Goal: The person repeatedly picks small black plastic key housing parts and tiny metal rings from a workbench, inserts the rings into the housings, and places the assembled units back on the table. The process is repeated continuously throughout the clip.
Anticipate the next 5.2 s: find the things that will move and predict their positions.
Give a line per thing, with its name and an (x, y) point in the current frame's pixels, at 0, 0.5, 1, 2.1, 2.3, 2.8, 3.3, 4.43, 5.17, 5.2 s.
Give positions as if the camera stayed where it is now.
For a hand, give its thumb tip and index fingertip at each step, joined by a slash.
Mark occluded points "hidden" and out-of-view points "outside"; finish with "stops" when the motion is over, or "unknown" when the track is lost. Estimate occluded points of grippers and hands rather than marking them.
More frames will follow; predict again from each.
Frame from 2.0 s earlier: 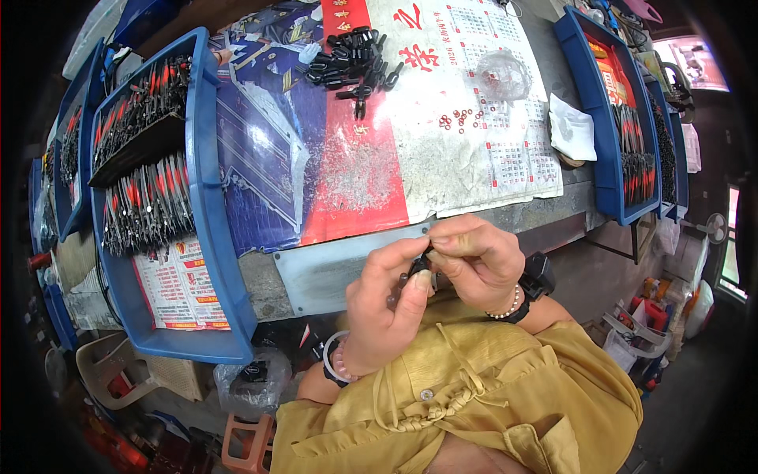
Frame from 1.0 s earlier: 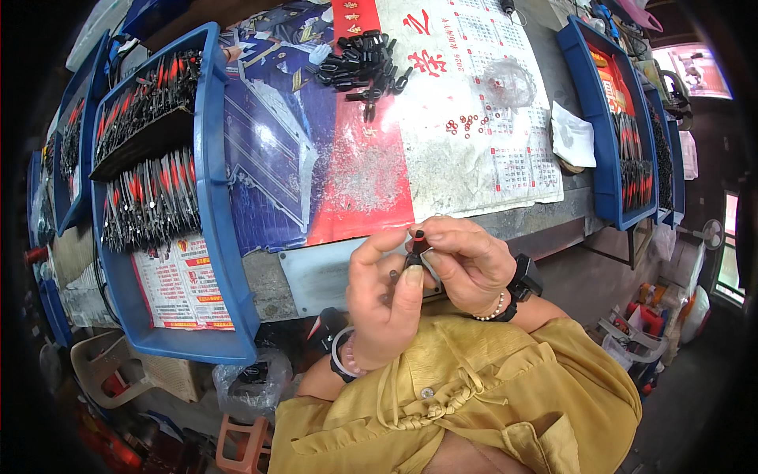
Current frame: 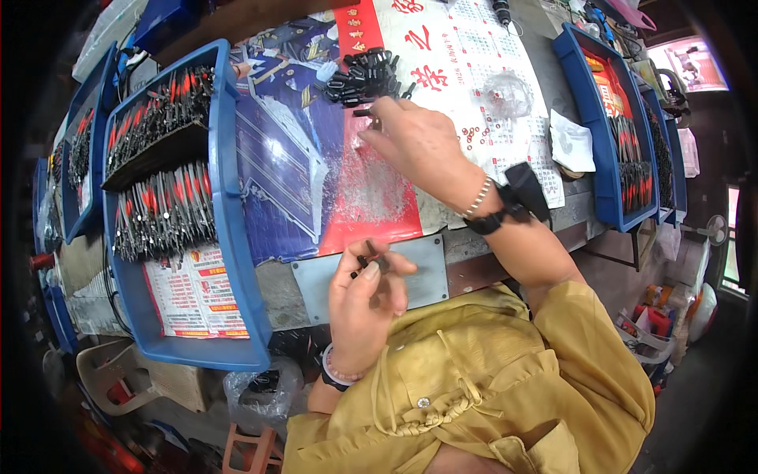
bunch of black key housings: (368, 268) (361, 270) (397, 274) (396, 284) (394, 286) (405, 295) (388, 294) (372, 270) (394, 280) (395, 280)
black key housing: (368, 116) (408, 249) (434, 258) (434, 253) (433, 254) (434, 266) (417, 256) hidden hidden hidden
black key housing: (409, 92) (409, 92) (409, 92) (409, 92) (409, 92) (409, 92) (409, 92) (415, 105) (448, 262) (449, 262)
tiny copper ring: hidden hidden (464, 172) (436, 232) (436, 237) (439, 251) (419, 248) hidden hidden hidden
left hand: (369, 263)/(383, 248) (385, 255)/(388, 246) (427, 266)/(426, 248) (431, 270)/(422, 255) (427, 272)/(419, 257) (432, 277)/(422, 252) (418, 274)/(399, 248) (389, 256)/(393, 228) (428, 265)/(431, 254) (430, 266)/(432, 255)
right hand: (378, 132)/(388, 122) (419, 248)/(405, 234) (471, 181)/(472, 171) (445, 231)/(433, 228) (448, 237)/(438, 233) (442, 260)/(455, 254) (432, 255)/(434, 245) (417, 115)/(414, 102) (463, 262)/(453, 246) (464, 262)/(454, 246)

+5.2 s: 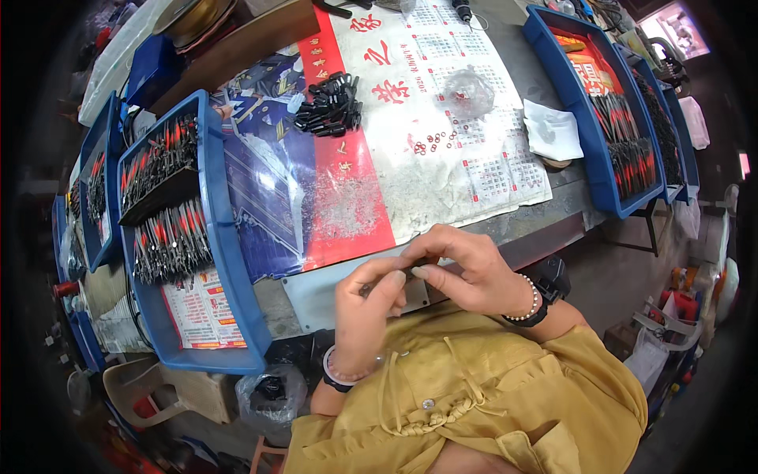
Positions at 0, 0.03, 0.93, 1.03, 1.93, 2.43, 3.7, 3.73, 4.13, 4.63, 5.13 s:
bunch of black key housings: (366, 289) (367, 289) (349, 298) (350, 298) (366, 303) (374, 310) (351, 286) (351, 287) (356, 293) (363, 284) (357, 281)
black key housing: (409, 270) (410, 270) (379, 267) (380, 266) (390, 272) (390, 277) hidden hidden hidden hidden hidden
black key housing: hidden hidden hidden hidden hidden hidden (359, 114) (359, 114) (373, 163) (398, 253) (389, 261)
tiny copper ring: hidden hidden (422, 152) (420, 192) (397, 253) (397, 264) hidden hidden hidden hidden hidden
left hand: (396, 274)/(401, 263) (399, 274)/(403, 264) (378, 279)/(377, 263) (378, 278)/(377, 261) (394, 283)/(387, 271) (400, 289)/(386, 262) (340, 268)/(359, 259) (338, 268)/(357, 262) (356, 271)/(370, 262) (393, 268)/(389, 262) (383, 271)/(385, 268)
right hand: (424, 269)/(411, 255) (424, 269)/(411, 254) (431, 157)/(434, 155) (427, 186)/(431, 182) (406, 252)/(399, 249) (403, 278)/(408, 268) (360, 122)/(370, 105) (360, 121)/(371, 106) (375, 132)/(374, 119) (396, 258)/(386, 255) (440, 149)/(443, 146)

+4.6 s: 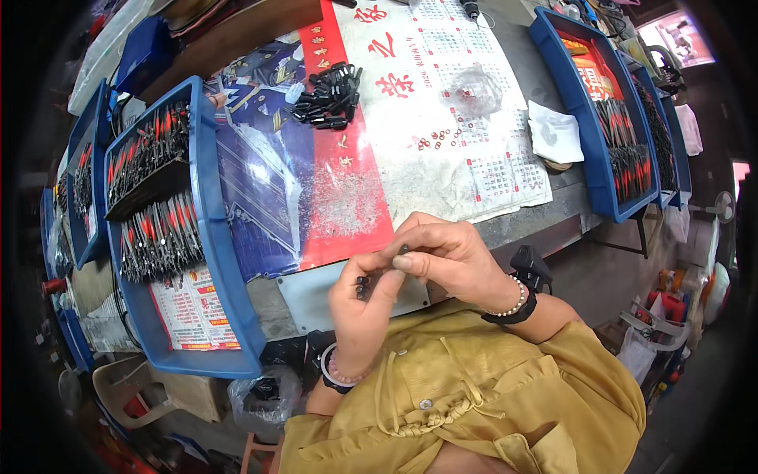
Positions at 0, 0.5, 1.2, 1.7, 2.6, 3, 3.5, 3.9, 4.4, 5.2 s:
bunch of black key housings: (365, 286) (359, 282) (376, 281) (374, 284) (370, 299) (380, 302) (368, 304) (365, 306) (350, 296) (319, 286)
black key housing: (403, 254) (392, 262) (412, 263) (412, 257) (401, 271) (407, 272) (394, 270) (392, 272) hidden hidden
black key housing: hidden hidden (332, 124) (332, 124) (332, 124) (332, 124) (332, 124) (332, 124) (319, 126) (358, 226)
tiny copper ring: hidden (435, 142) (447, 141) (412, 212) (404, 261) (411, 261) (397, 258) (391, 279) hidden hidden
left hand: (396, 269)/(391, 262) (387, 273)/(387, 269) (406, 275)/(405, 273) (407, 272)/(405, 260) (401, 285)/(394, 269) (410, 286)/(398, 263) (395, 288)/(380, 257) (391, 287)/(376, 275) (345, 278)/(357, 252) (342, 272)/(339, 249)
right hand: (402, 260)/(390, 256) (443, 146)/(446, 144) (454, 143)/(451, 145) (420, 207)/(414, 212) (413, 264)/(412, 258) (416, 271)/(421, 260) (410, 264)/(410, 252) (405, 283)/(404, 277) (344, 139)/(338, 130) (362, 227)/(352, 210)

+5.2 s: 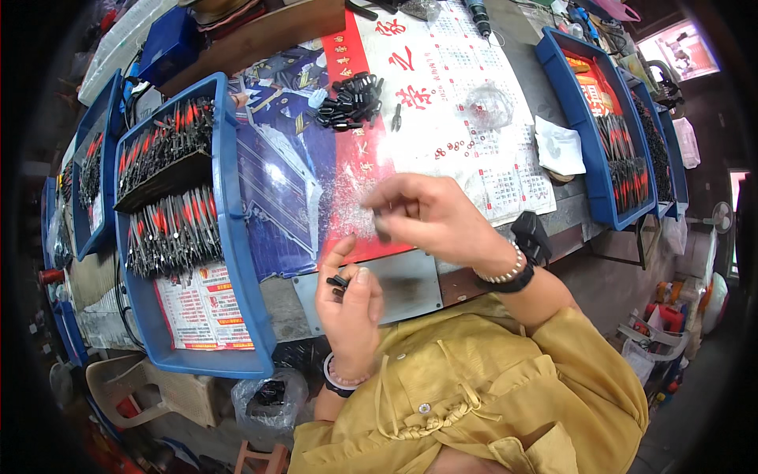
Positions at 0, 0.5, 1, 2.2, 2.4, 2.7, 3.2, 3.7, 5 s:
bunch of black key housings: (339, 284) (352, 278) (350, 278) (375, 305) (381, 310) (377, 310) (372, 306) (329, 349) hidden
black key housing: (383, 225) (378, 259) (381, 261) (403, 277) (406, 283) (403, 278) (399, 276) (355, 335) hidden
tiny copper ring: hidden (428, 93) (423, 118) (406, 264) (411, 271) (404, 276) (399, 282) hidden hidden
left hand: (363, 272)/(359, 250) (375, 274)/(380, 263) (376, 275)/(379, 257) (405, 289)/(392, 262) (411, 297)/(396, 264) (405, 293)/(391, 275) (401, 291)/(384, 282) (347, 344)/(352, 327) (366, 392)/(374, 389)
right hand: (386, 227)/(376, 211) (433, 92)/(435, 89) (429, 103)/(431, 106) (420, 265)/(412, 257) (418, 282)/(421, 269) (410, 282)/(417, 273) (411, 289)/(412, 281) (407, 120)/(410, 109) (398, 330)/(387, 325)

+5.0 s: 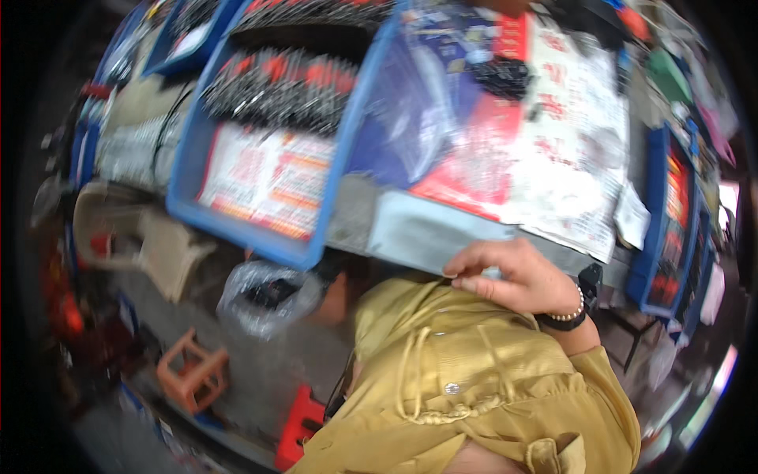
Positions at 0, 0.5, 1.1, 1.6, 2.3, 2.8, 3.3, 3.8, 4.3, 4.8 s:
black key housing: (534, 113) (536, 109) (508, 232) (474, 233) (526, 234) (524, 238) (525, 240) (520, 243) (515, 252) (519, 258)
tiny copper ring: hidden hidden hidden (570, 174) (535, 212) (531, 226) (530, 235) (529, 234) (526, 242) (527, 247)
left hand: (350, 340)/(358, 341) (338, 337)/(339, 337) (377, 307)/(380, 283) (473, 246)/(480, 232) (517, 241)/(521, 231) (514, 252)/(514, 237) (515, 252)/(514, 238) (512, 253)/(512, 240) (504, 263)/(506, 248) (513, 275)/(511, 252)
right hand: (471, 281)/(459, 273) (533, 115)/(544, 111) (513, 222)/(500, 211) (573, 183)/(574, 178) (546, 219)/(539, 206) (538, 225)/(530, 222) (537, 243)/(532, 234) (536, 235)/(528, 231) (535, 238)/(522, 240) (533, 247)/(532, 244)

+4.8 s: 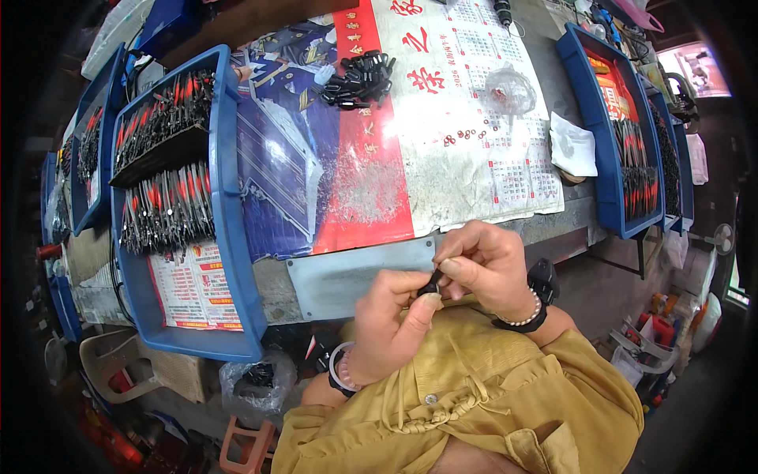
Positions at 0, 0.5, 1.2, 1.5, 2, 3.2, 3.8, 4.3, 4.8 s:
black key housing: (430, 284) (415, 272) (410, 271) (405, 268) (400, 269) (348, 272) (386, 270) (379, 274) (385, 286)
black key housing: hidden hidden hidden hidden hidden (385, 260) (410, 256) (409, 256) (416, 260)
tiny copper ring: (438, 267) (417, 256) (413, 259) (406, 264) (399, 274) hidden hidden hidden hidden
tiny copper ring: hidden hidden hidden hidden hidden hidden (455, 141) (459, 168) (419, 236)
left hand: (434, 301)/(424, 277) (418, 288)/(400, 247) (414, 290)/(398, 256) (405, 287)/(388, 263) (399, 287)/(383, 270) (360, 264)/(366, 245) (408, 263)/(412, 251) (406, 268)/(409, 249) (415, 277)/(409, 257)
right hand: (444, 264)/(443, 259) (425, 256)/(421, 250) (420, 274)/(422, 263) (412, 275)/(413, 264) (413, 281)/(413, 271) (386, 255)/(383, 247) (465, 147)/(464, 141) (465, 167)/(465, 164) (428, 234)/(418, 231)

